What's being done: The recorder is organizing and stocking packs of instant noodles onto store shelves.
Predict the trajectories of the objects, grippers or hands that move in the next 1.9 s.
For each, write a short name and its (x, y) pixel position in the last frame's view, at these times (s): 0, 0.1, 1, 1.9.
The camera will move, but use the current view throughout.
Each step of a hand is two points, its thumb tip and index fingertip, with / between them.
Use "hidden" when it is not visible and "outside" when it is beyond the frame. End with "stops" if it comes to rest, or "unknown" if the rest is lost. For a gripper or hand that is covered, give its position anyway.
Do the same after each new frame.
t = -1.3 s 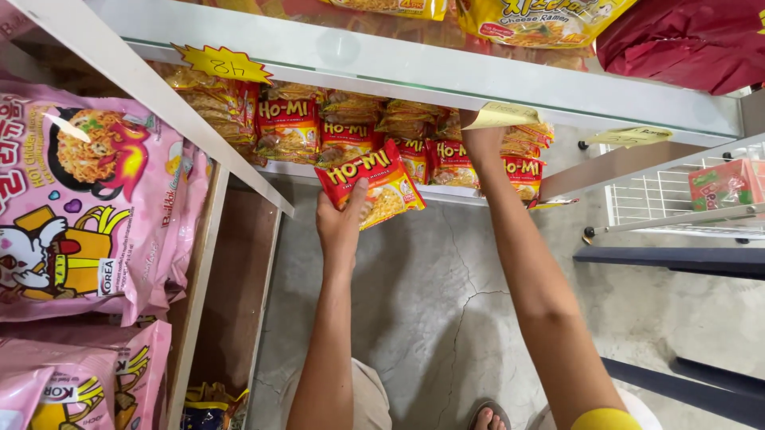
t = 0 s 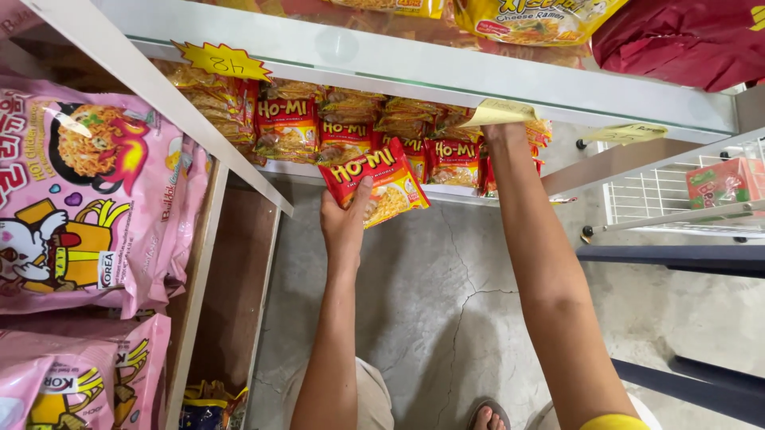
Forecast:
red and yellow Ho-Mi noodle pack: (375, 184) (374, 183) (377, 185) (400, 219)
red and yellow Ho-Mi noodle pack: (524, 129) (523, 129) (511, 131) (443, 221)
left hand: (367, 178)/(355, 177) (365, 177)/(354, 176) (354, 178)/(350, 172) (400, 205)/(383, 208)
right hand: (517, 72)/(499, 60) (521, 71)/(504, 58) (539, 135)/(529, 126) (471, 211)/(461, 202)

